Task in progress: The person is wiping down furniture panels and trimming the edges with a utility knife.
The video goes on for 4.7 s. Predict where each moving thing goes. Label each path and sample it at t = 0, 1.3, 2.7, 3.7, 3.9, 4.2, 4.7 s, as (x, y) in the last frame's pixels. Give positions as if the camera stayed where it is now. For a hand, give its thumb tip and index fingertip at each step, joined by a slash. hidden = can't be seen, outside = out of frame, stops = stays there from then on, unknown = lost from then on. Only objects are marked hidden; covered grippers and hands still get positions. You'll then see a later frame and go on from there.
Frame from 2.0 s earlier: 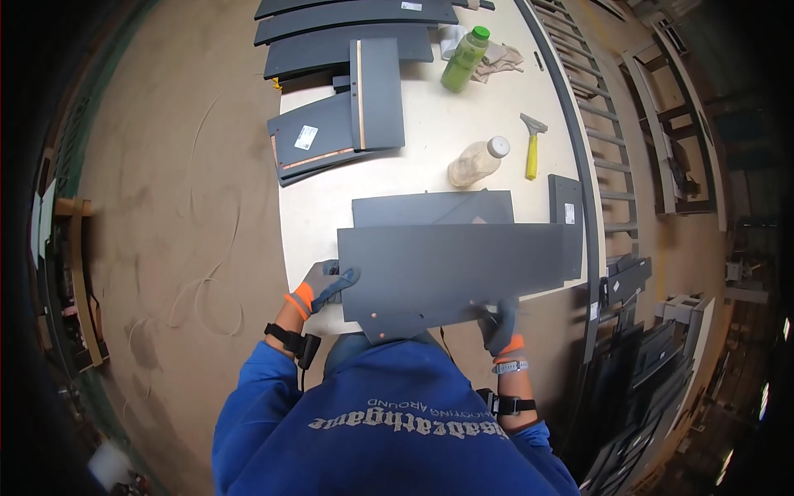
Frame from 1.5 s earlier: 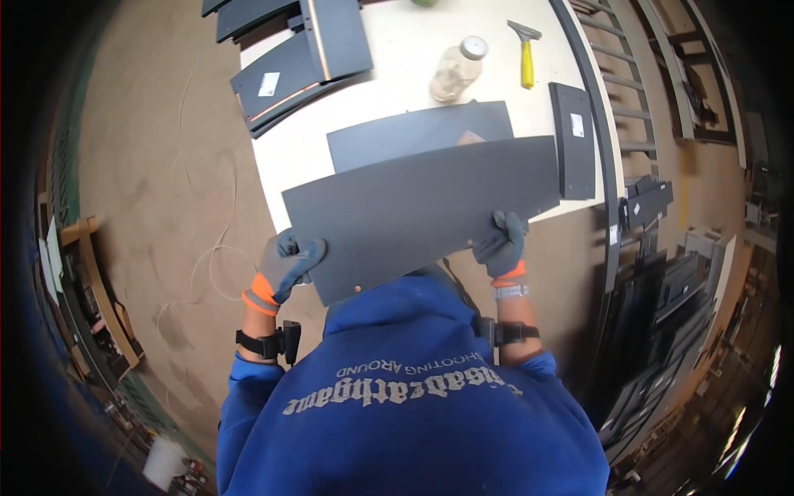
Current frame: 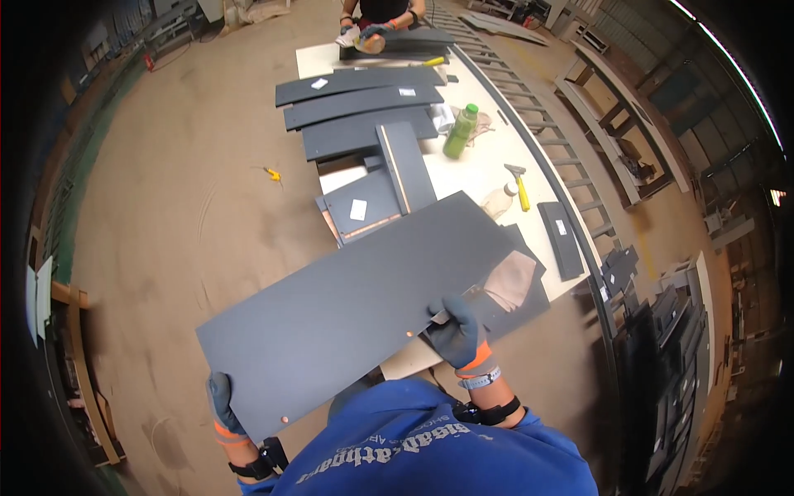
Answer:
long dark grey panel: (354, 304) (275, 137) (344, 137) (368, 130) stops
short grey panel with a wood-coloured groove: (406, 167) (405, 165) (405, 205) (384, 243) (377, 254) (406, 280) (441, 308)
bare snap-off blade: hidden (417, 189) (434, 217) (413, 261) (401, 269) (430, 296) (476, 286)
left hand: (217, 374)/(242, 358) (174, 226)/(158, 204) (255, 169)/(259, 179) (258, 160)/(259, 166) (260, 154)/(260, 159) (343, 202)/(344, 203) (409, 256)/(412, 259)
right hand: (448, 304)/(442, 307) (402, 189)/(402, 188) (428, 212)/(416, 225) (404, 255)/(395, 259) (392, 263)/(384, 270) (417, 288)/(413, 294) (468, 295)/(466, 310)

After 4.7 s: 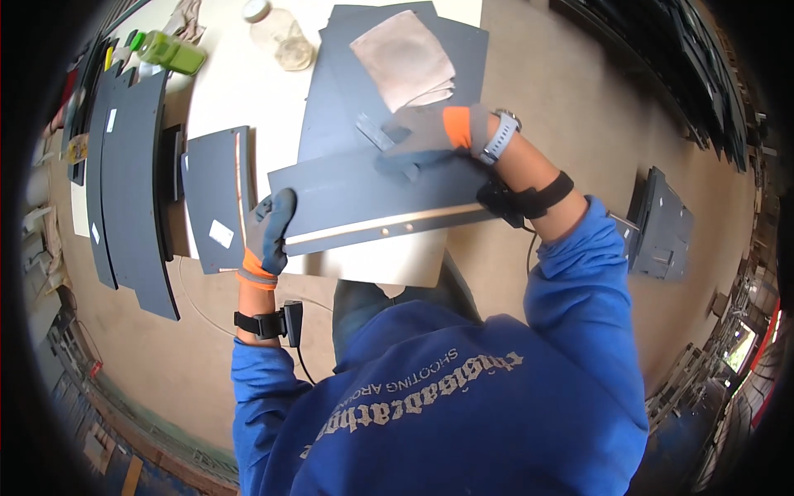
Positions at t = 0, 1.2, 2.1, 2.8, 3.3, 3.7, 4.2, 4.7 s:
short grey panel with a wood-coloured groove: (385, 198) (369, 113) (369, 113) (373, 105) stops
bare snap-off blade: (382, 141) (490, 143) hidden (477, 109) stops
metal utility knife: hidden (358, 151) (411, 161) (402, 94) stops
left hand: (291, 208)/(299, 197) (362, 147)/(363, 142) (425, 176)/(418, 141) (428, 101)/(399, 97) stops
right hand: (387, 167)/(408, 176) (473, 132)/(461, 131) (450, 170)/(455, 137) (473, 103)/(465, 104) (471, 102)/(459, 103) (472, 100)/(459, 106) (470, 102)/(460, 102) (474, 106)/(464, 105)

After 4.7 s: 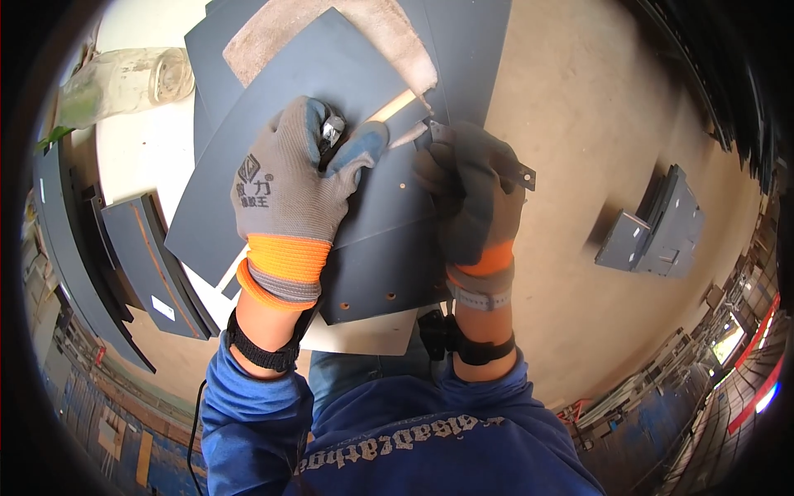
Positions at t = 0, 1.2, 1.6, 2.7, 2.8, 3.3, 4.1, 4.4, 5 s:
bare snap-off blade: (483, 155) (428, 139) (532, 151) (480, 154) (479, 155) (481, 154) (482, 156) (483, 153) (477, 139)
metal utility knife: (330, 133) (344, 140) (343, 142) (330, 143) (330, 143) (332, 143) (332, 142) stops
left hand: (379, 147)/(322, 129) (366, 160)/(328, 124) (374, 159)/(332, 125) (381, 154)/(319, 131) stops
right hand: (470, 143)/(451, 135) (414, 158)/(392, 116) (483, 109)/(484, 90) (463, 133)/(445, 130) (464, 133)/(445, 131) (467, 130)/(449, 124) (464, 128)/(446, 131) (475, 130)/(450, 128) (462, 131)/(439, 126)

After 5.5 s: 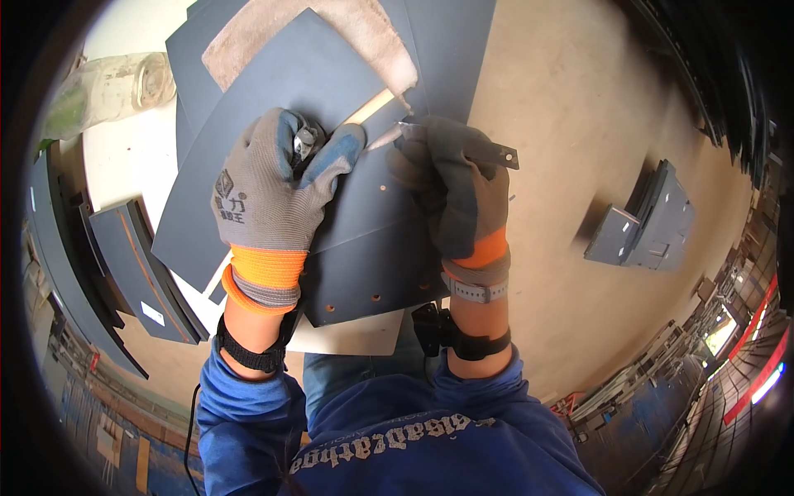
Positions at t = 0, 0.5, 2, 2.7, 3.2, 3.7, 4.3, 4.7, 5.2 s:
short grey panel with a wood-coloured groove: (282, 134) (281, 133) (281, 135) (280, 133) (277, 134) (277, 134) (276, 135) (276, 135) (266, 144)
bare snap-off blade: (460, 143) hidden (463, 148) (456, 134) (457, 142) (460, 142) (460, 152) (467, 150) (509, 103)

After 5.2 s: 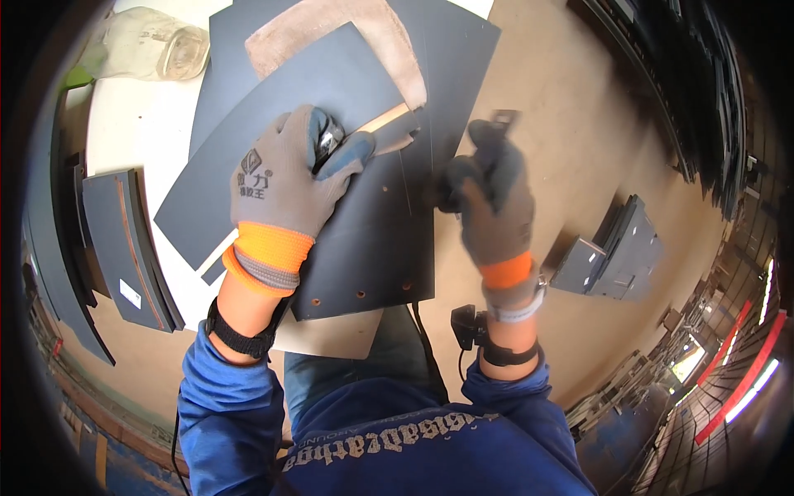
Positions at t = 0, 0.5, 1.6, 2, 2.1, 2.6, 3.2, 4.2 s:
short grey panel with a wood-coloured groove: (288, 136) (287, 144) (273, 153) (167, 252) (137, 248) (132, 285) (394, 344) (365, 309)
bare snap-off blade: (499, 130) hidden (500, 210) (441, 245) (414, 262) (386, 350) hidden hidden
metal utility knife: (328, 141) (325, 145) (191, 237) (137, 314) (124, 343) (105, 359) (170, 365) hidden
left hand: (364, 151)/(321, 142) (354, 161)/(317, 147) (208, 212)/(218, 228) (136, 312)/(148, 291) (121, 335)/(127, 311) (106, 353)/(113, 333) (215, 371)/(205, 352) (222, 372)/(257, 355)
right hand: (460, 175)/(465, 147) (415, 176)/(427, 151) (491, 210)/(486, 206) (431, 252)/(432, 239) (398, 276)/(399, 261) (374, 353)/(363, 353) (588, 280)/(548, 277) (553, 183)/(524, 197)

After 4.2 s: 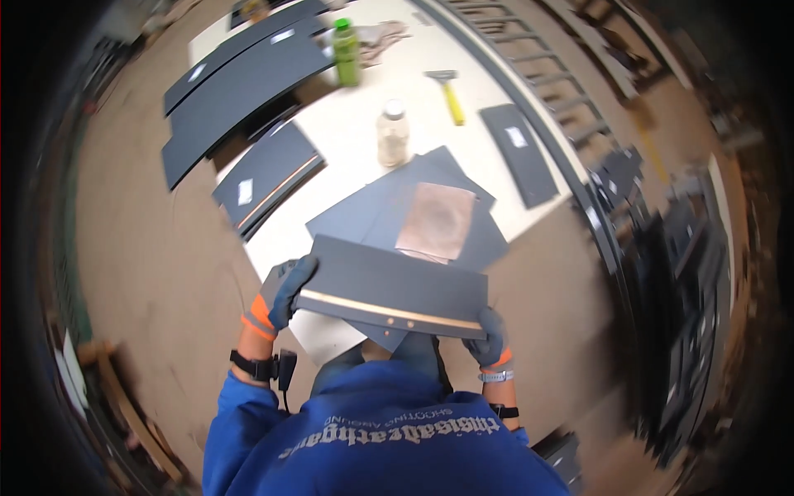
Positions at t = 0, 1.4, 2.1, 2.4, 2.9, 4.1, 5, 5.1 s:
short grey panel with a wood-coloured groove: (395, 288) (514, 156) (524, 151) stops
bare snap-off blade: hidden (542, 201) (504, 161) (485, 143) (451, 113) (441, 111) stops
pinkish-beige folded cloth: (435, 222) (435, 222) (435, 222) (435, 222) (435, 222) (394, 211) (437, 177) (420, 241)
left hand: (308, 263)/(317, 279) (312, 289)/(329, 293) (399, 233)/(409, 245) (401, 248)/(411, 258) (381, 290)/(350, 289) (413, 291)/(371, 286) (403, 306)/(364, 297) (400, 308)/(362, 295)
right hand: (482, 314)/(467, 319) (534, 197)/(532, 205) (417, 266)/(410, 272) (425, 259)/(416, 270) (442, 125)/(449, 124) (389, 246)/(383, 220) (419, 201)/(427, 171) (416, 261)/(420, 228)

